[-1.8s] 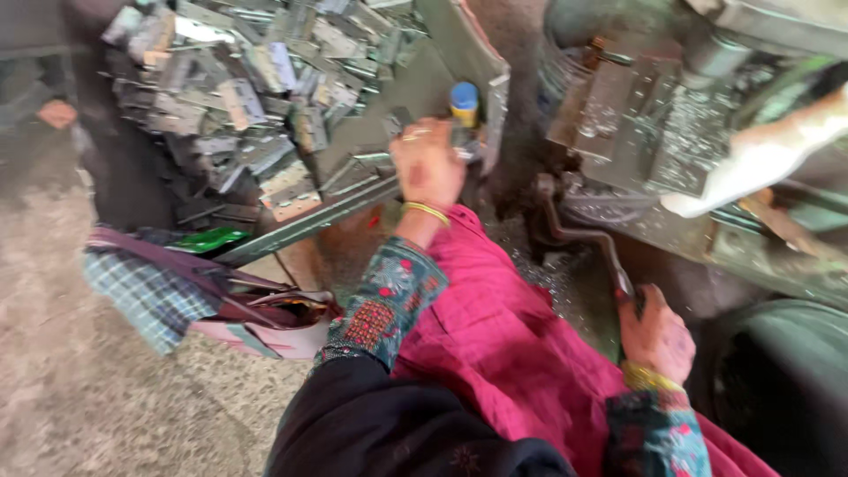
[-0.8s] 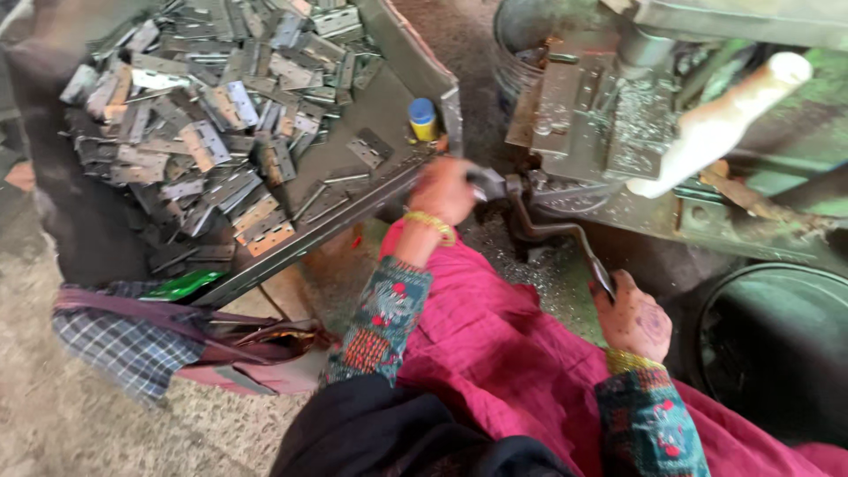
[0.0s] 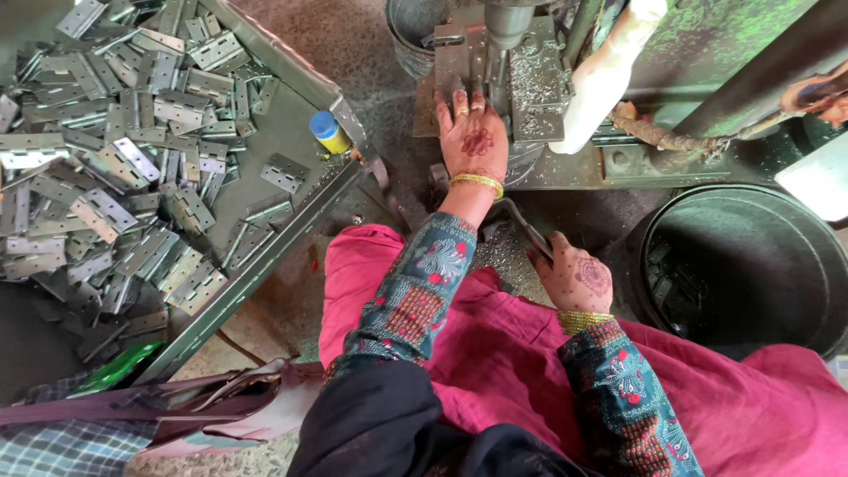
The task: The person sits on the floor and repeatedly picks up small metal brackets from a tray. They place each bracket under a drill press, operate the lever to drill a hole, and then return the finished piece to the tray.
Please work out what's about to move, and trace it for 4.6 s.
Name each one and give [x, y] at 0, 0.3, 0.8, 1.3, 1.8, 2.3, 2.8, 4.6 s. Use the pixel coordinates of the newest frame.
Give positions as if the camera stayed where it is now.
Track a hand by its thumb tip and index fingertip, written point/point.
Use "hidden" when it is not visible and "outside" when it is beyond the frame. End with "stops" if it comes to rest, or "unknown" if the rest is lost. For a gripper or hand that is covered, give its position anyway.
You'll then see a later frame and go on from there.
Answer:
steel hinges: [474, 87] [477, 81] [479, 82] [481, 59] [474, 97] [472, 113] [511, 124] hidden
left hand: [489, 118]/[482, 109] [487, 116]/[484, 108] [486, 115]/[482, 102] [484, 93]/[482, 76] [471, 140]/[480, 118] [467, 140]/[462, 109] [491, 148]/[490, 123] unknown
right hand: [531, 253]/[551, 242] [523, 263]/[541, 266] [524, 263]/[540, 265] [526, 256]/[543, 261] [536, 247]/[558, 243] [539, 248]/[558, 241] [543, 247]/[561, 243] [536, 252]/[559, 255]

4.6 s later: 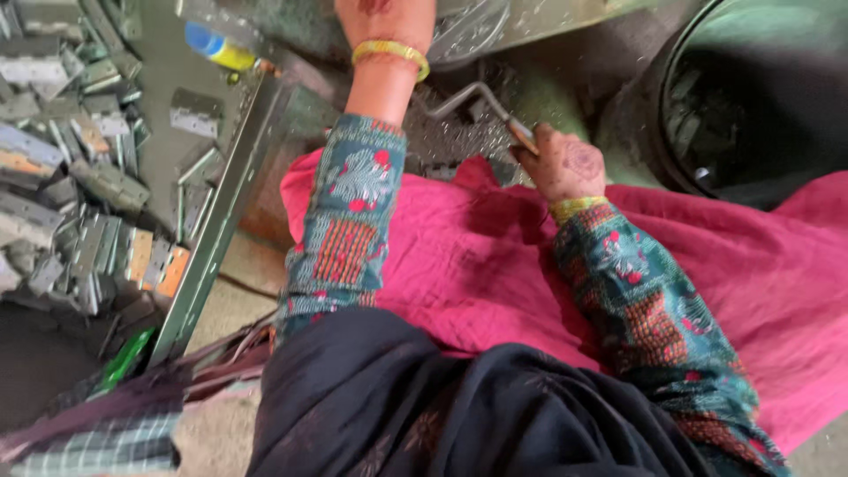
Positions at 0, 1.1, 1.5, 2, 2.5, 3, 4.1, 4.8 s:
bent metal lever handle: [482, 90] [490, 109] [476, 87] [486, 80] [486, 80] [484, 102] [482, 108] [467, 106]
steel hinges: [196, 114] [196, 114] [183, 141] [187, 121] [193, 122] [212, 132] [226, 143] [386, 48]
right hand: [511, 157]/[539, 154] [514, 168]/[537, 157] [495, 151]/[505, 136] [438, 220]/[426, 215] [425, 205]/[427, 194] [509, 146]/[538, 142] [507, 158]/[529, 150] [505, 163]/[524, 143]

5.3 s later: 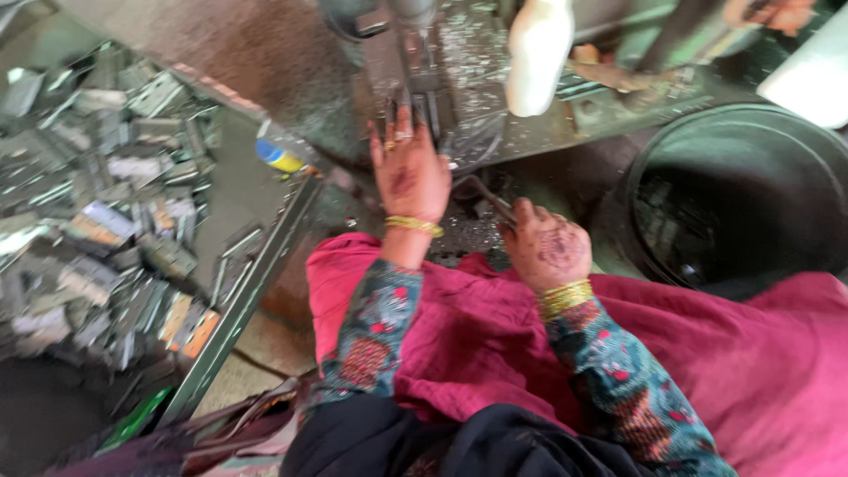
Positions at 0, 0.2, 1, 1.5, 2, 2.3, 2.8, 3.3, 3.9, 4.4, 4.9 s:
steel hinges: [423, 114] [417, 109] [407, 82] [408, 79] [405, 77] [399, 70] [396, 54] [403, 63] [427, 90] [418, 107] [408, 78]
left hand: [439, 162]/[417, 120] [441, 146]/[431, 124] [420, 108]/[421, 101] [419, 111]/[421, 102] [420, 105]/[418, 96] [418, 108]/[417, 93] [423, 103]/[418, 87] [424, 108]/[414, 78] [439, 118]/[432, 93] [440, 145]/[424, 112] [420, 108]/[420, 97]
right hand: [502, 229]/[521, 215] [498, 236]/[519, 211] [510, 234]/[532, 230] [504, 232]/[532, 229] [506, 245]/[530, 247] [503, 240]/[527, 240] [512, 233]/[536, 229] [502, 231]/[526, 223] [499, 227]/[518, 213] [504, 233]/[520, 215] [504, 238]/[527, 233]

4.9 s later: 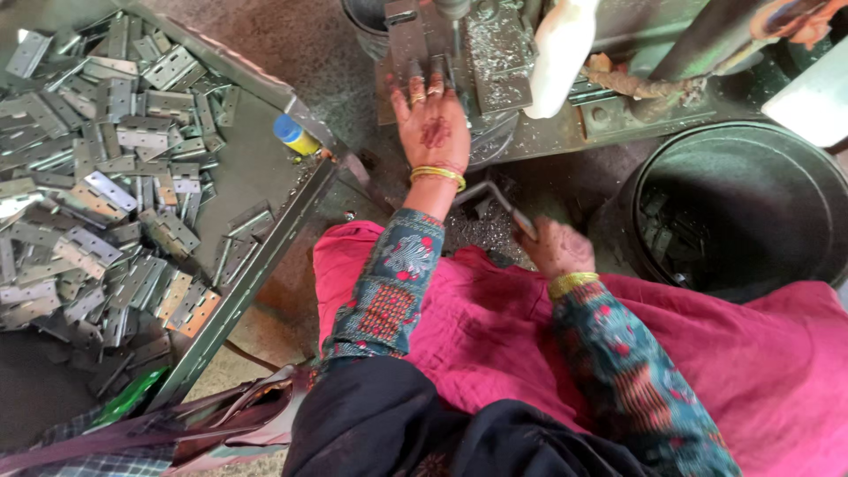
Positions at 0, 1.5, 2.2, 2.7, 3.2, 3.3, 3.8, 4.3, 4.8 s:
steel hinges: [436, 72] [419, 23] hidden hidden hidden hidden hidden hidden hidden
steel hinges: [253, 223] [253, 223] [253, 223] [241, 227] [241, 194] [245, 195] [252, 190] [259, 186] [383, 152]
left hand: [446, 102]/[445, 91] [436, 70]/[432, 38] [345, 180]/[379, 164] [253, 239]/[228, 219] [252, 204]/[230, 204] [251, 206]/[228, 194] [262, 204]/[235, 196] [268, 204]/[244, 180] [376, 166]/[372, 138]

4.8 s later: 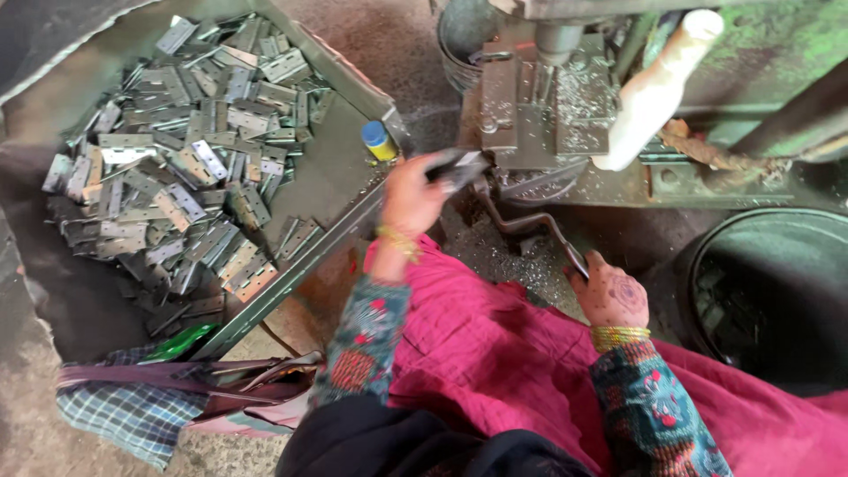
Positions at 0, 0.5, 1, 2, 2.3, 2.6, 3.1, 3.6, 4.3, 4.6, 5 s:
steel hinges: [458, 170] [522, 129] [518, 101] [511, 91] [510, 101] [508, 97] [503, 89] [511, 67] [530, 98] [523, 124] [522, 121]
left hand: [446, 182]/[449, 156] [527, 161]/[525, 145] [521, 135]/[522, 123] [518, 134]/[517, 113] [515, 143]/[516, 115] [514, 136]/[514, 113] [512, 132]/[515, 108] [523, 113]/[517, 87] [541, 134]/[540, 120] [528, 162]/[523, 139] [529, 146]/[524, 128]

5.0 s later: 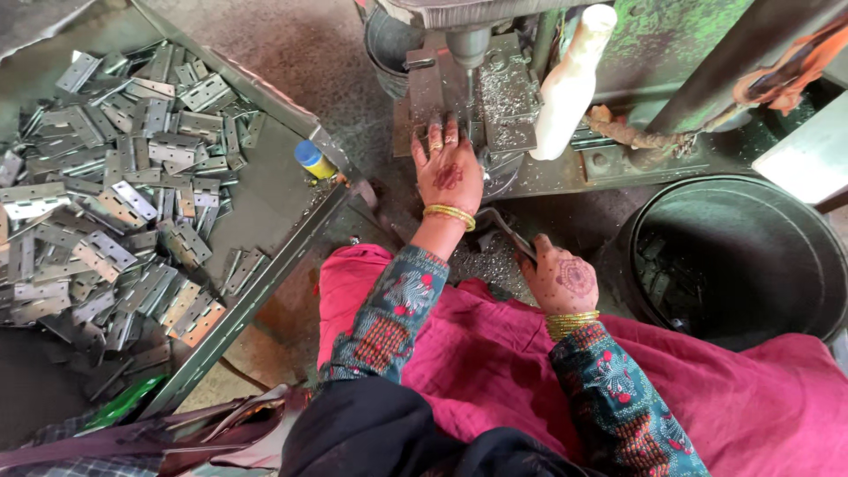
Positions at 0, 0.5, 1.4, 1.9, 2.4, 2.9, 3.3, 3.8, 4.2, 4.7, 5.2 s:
steel hinges: [456, 122] [446, 102] [443, 107] [443, 93] [436, 81] hidden hidden hidden hidden hidden hidden
steel hinges: [241, 270] [241, 270] [241, 270] [241, 270] [241, 270] [241, 270] [239, 267] [267, 224] [245, 222] [244, 230] [421, 164]
left hand: [468, 145]/[461, 128] [459, 125]/[457, 120] [456, 140]/[456, 133] [454, 125]/[453, 121] [453, 117]/[449, 100] [402, 195]/[390, 154] [255, 258]/[219, 259] [273, 233]/[255, 223] [255, 228]/[237, 220] [244, 239]/[221, 227] [411, 168]/[408, 139]
right hand: [521, 256]/[540, 250] [515, 267]/[537, 264] [516, 265]/[537, 263] [520, 263]/[543, 265] [517, 269]/[537, 267] [518, 265]/[540, 259] [509, 268]/[533, 255] stops

